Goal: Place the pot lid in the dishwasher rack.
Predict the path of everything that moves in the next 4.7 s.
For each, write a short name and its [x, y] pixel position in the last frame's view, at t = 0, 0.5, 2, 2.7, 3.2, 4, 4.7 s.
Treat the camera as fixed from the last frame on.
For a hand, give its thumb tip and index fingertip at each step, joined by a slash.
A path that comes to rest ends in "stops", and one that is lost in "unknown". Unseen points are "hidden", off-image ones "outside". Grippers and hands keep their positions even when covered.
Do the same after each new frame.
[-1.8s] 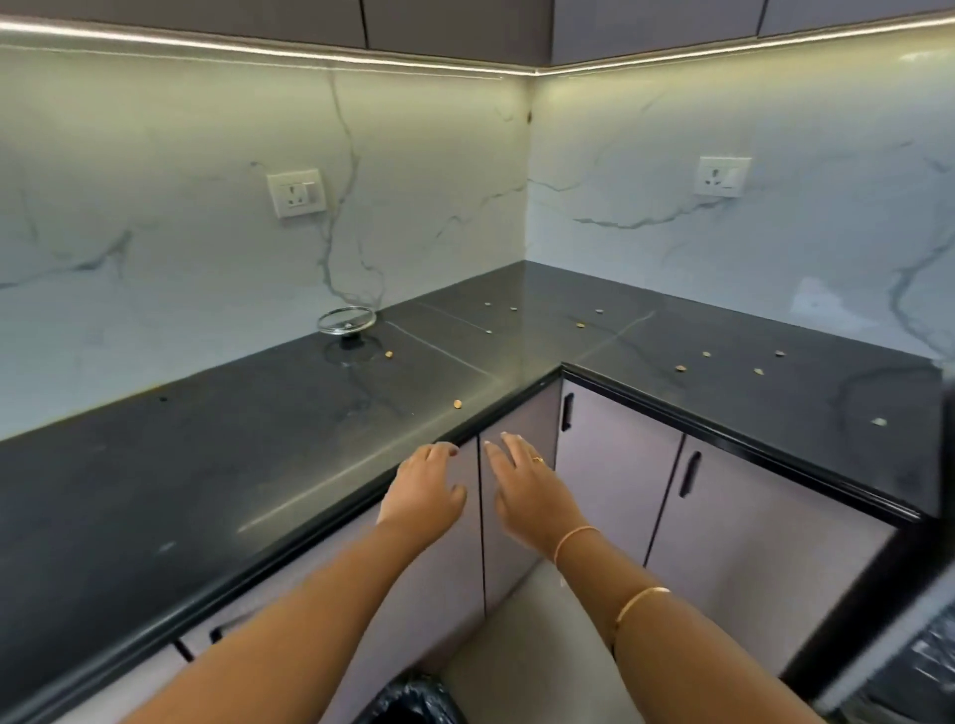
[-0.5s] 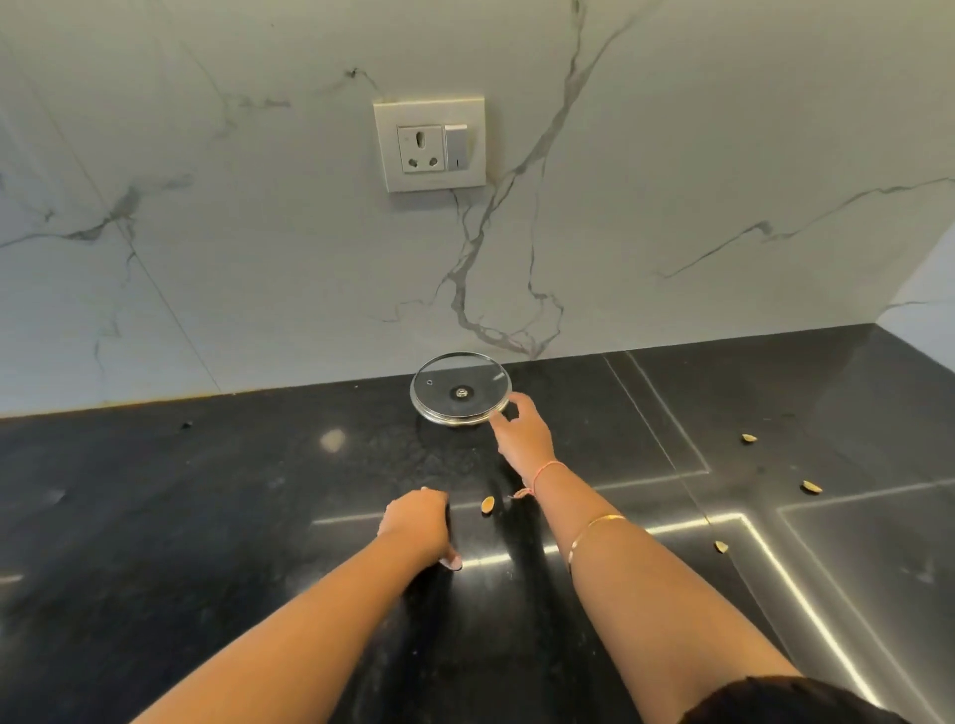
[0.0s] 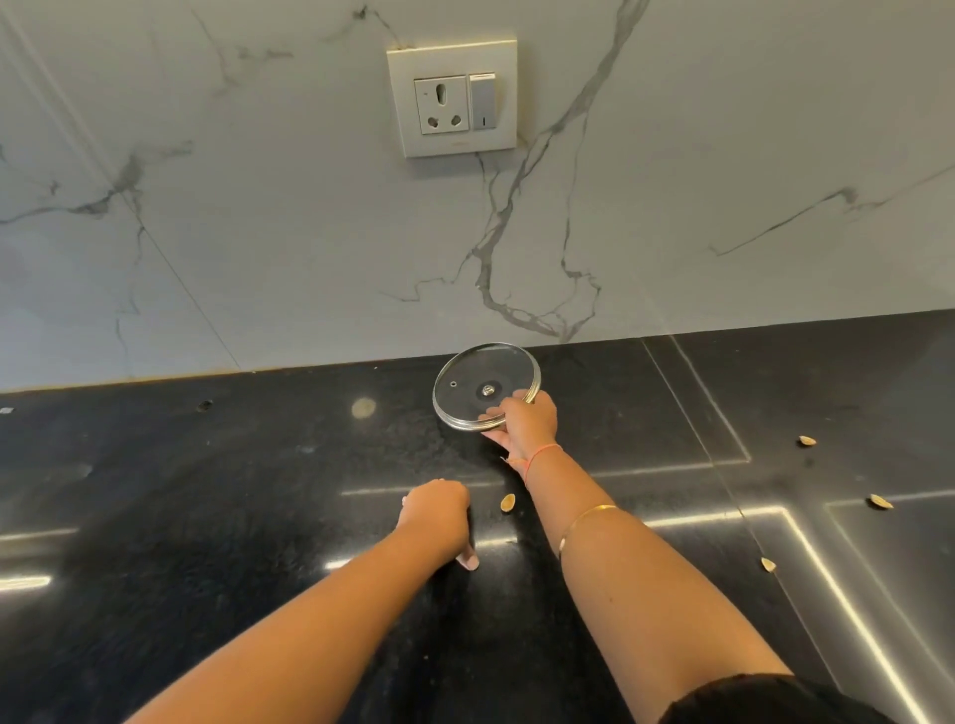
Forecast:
small glass pot lid: [486, 387] [559, 480] hidden hidden hidden hidden hidden
right hand: [502, 413]/[509, 393] [583, 523]/[597, 499] unknown

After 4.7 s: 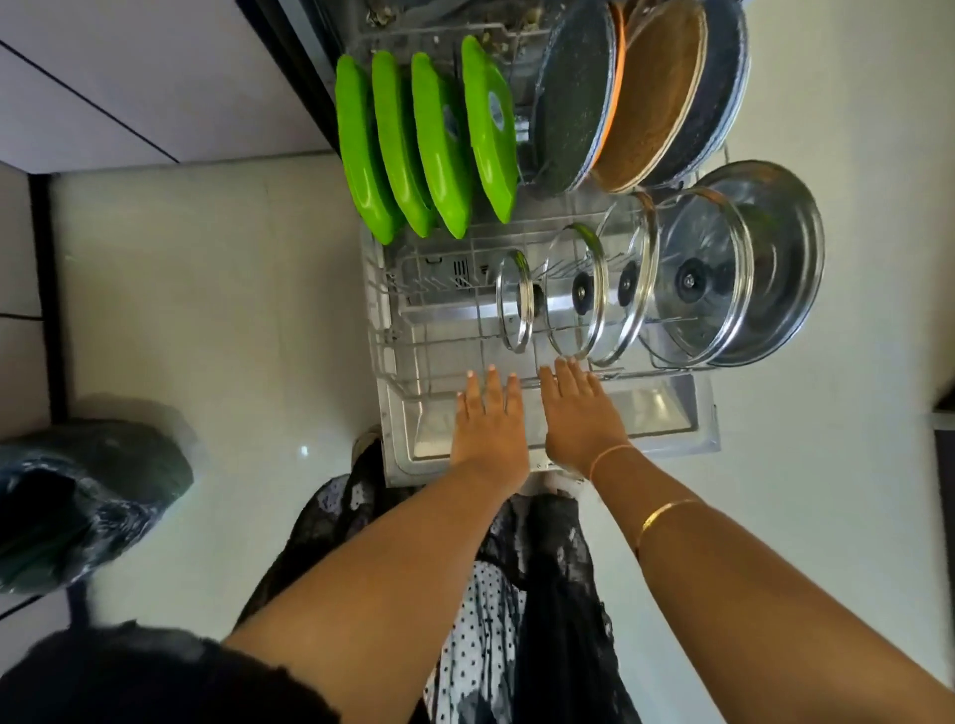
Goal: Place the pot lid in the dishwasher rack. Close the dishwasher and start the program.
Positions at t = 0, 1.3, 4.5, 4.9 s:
lower wire dishwasher rack: [530, 224] [508, 84] hidden [504, 2]
silver dishwasher door: [537, 321] [537, 321] [535, 310] [546, 292]
left hand: [506, 436]/[506, 362] [530, 231]/[515, 169] unknown
right hand: [559, 422]/[547, 358] [526, 266]/[539, 171] [534, 454]/[529, 410] [553, 489]/[539, 405]

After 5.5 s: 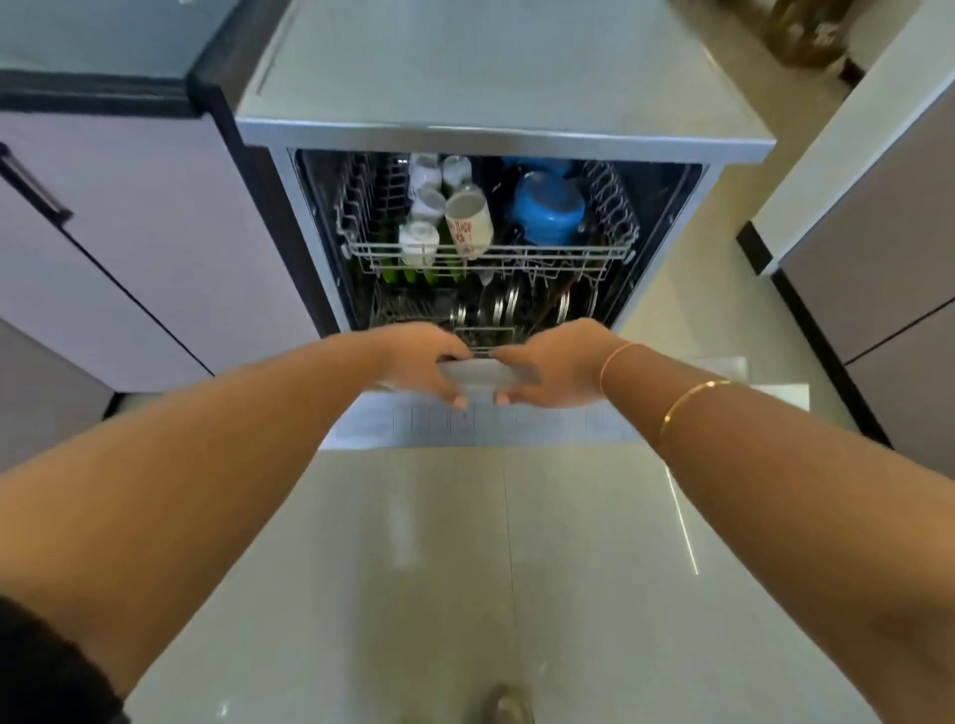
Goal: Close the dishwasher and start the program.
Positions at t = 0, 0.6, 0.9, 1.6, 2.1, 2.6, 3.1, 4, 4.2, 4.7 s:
silver dishwasher door: [515, 406] [487, 266] [486, 259] [483, 269] stops
left hand: [469, 403]/[474, 364] [473, 172]/[423, 93] [466, 169]/[420, 101] [444, 164]/[423, 114] [420, 131]/[431, 113] [429, 88]/[436, 100] [403, 19]/[407, 29] outside outside outside
right hand: [489, 394]/[486, 344] [465, 196]/[497, 111] [466, 168]/[489, 117] [475, 157]/[494, 114] [477, 149]/[485, 117] [455, 82]/[487, 92] outside/[445, 17] outside outside outside

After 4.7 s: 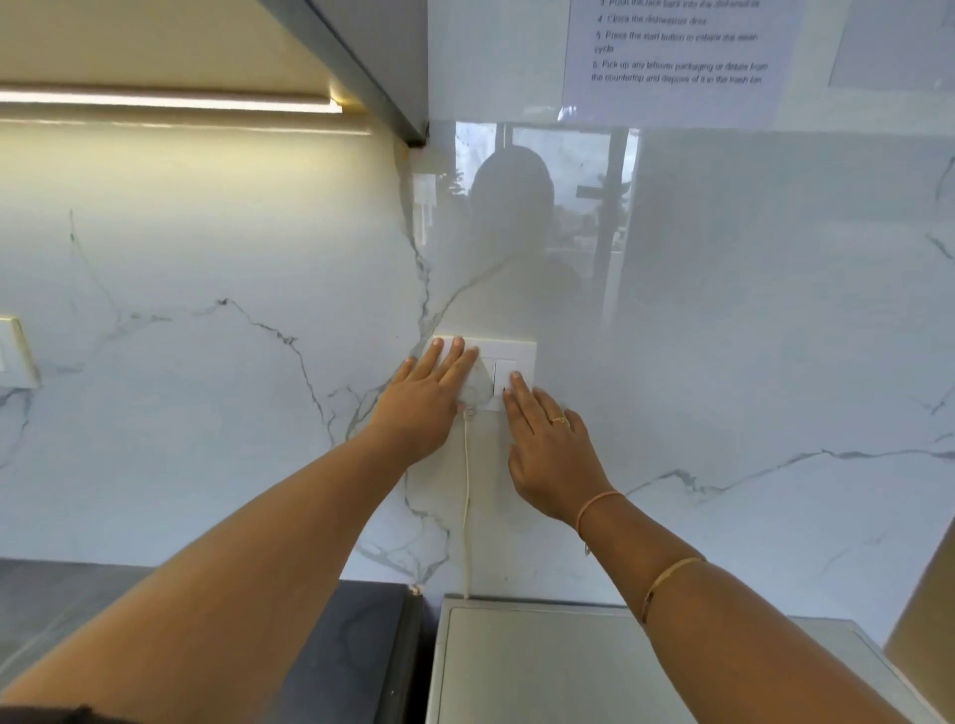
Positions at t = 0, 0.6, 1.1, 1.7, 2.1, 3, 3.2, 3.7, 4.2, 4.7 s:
left hand: [459, 394]/[469, 337] [454, 402]/[470, 340] [445, 403]/[471, 340] [445, 405]/[471, 339] [448, 500]/[445, 467] outside unknown
right hand: [513, 443]/[508, 394] [503, 464]/[501, 406] [517, 471]/[520, 416] [502, 456]/[514, 395] [520, 494]/[530, 415] outside unknown

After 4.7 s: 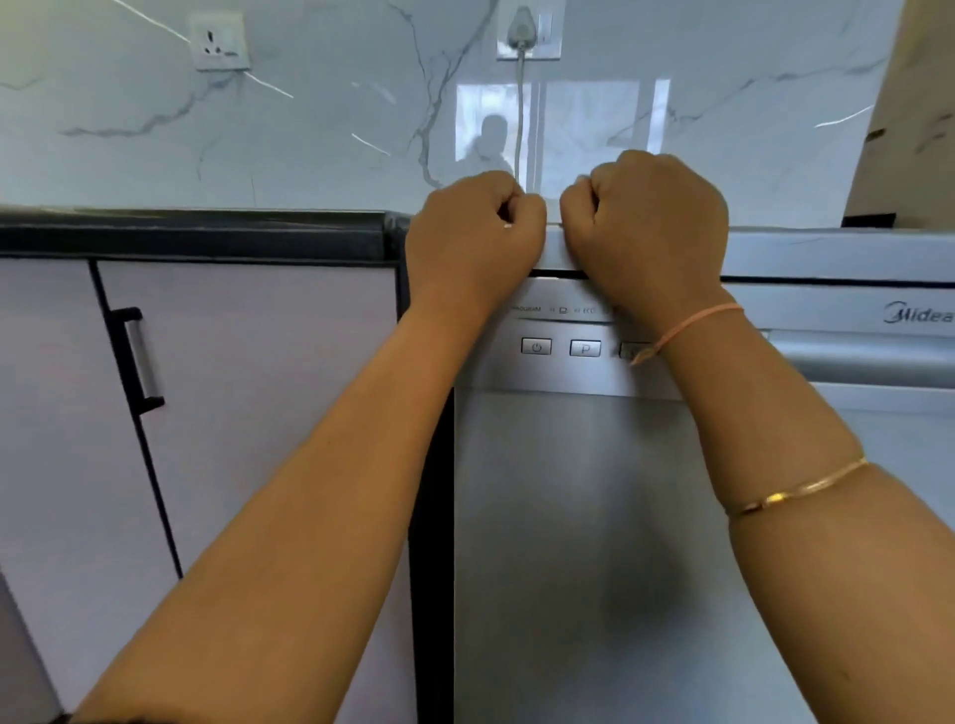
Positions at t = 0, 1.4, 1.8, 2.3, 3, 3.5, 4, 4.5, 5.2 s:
left hand: [516, 190]/[513, 232] [483, 205]/[519, 223] [484, 207]/[523, 221] [481, 207]/[521, 215] [524, 202]/[525, 224] [527, 202]/[534, 212] [525, 201]/[530, 210] [522, 192]/[521, 212] [552, 191]/[528, 246]
right hand: [591, 167]/[608, 214] [532, 367]/[538, 365] [563, 425]/[540, 365] [764, 347]/[776, 269] [790, 231]/[805, 220] [789, 220]/[801, 220] [786, 220]/[800, 220] [806, 225]/[786, 217] [678, 211]/[674, 240]

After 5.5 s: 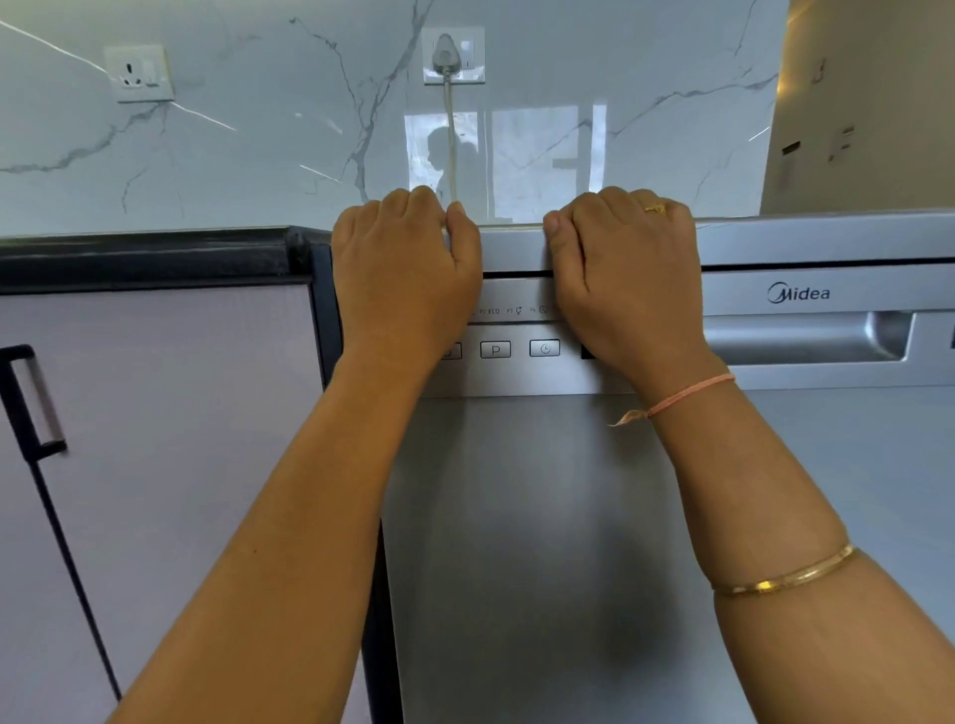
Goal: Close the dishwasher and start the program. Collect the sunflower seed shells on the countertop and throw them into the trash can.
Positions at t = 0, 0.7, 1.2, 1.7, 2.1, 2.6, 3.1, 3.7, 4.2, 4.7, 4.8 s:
pale seed shell: hidden [318, 238] [318, 238] [318, 238] [318, 238] [318, 238] [318, 238] [299, 240] [150, 225] outside outside
pale seed shell: hidden [191, 242] [191, 242] [191, 242] [191, 242] [191, 242] [191, 242] [191, 242] [191, 242] [157, 239] [60, 232]
left hand: [447, 194]/[434, 242] [441, 201]/[436, 243] [457, 207]/[441, 233] [407, 217]/[449, 220] [424, 220]/[445, 204] [178, 129]/[217, 146] [15, 156]/[57, 167] [97, 198]/[116, 198] [123, 211]/[141, 197] outside/[19, 198] outside/[14, 199]
right hand: [567, 205]/[577, 235] [563, 220]/[571, 231] [581, 224]/[572, 243] [588, 207]/[571, 219] [581, 189]/[573, 217] [385, 166]/[408, 208] [231, 158]/[240, 174] [309, 231]/[304, 248] [126, 187]/[118, 181] [158, 229]/[152, 235] [108, 216]/[95, 209]

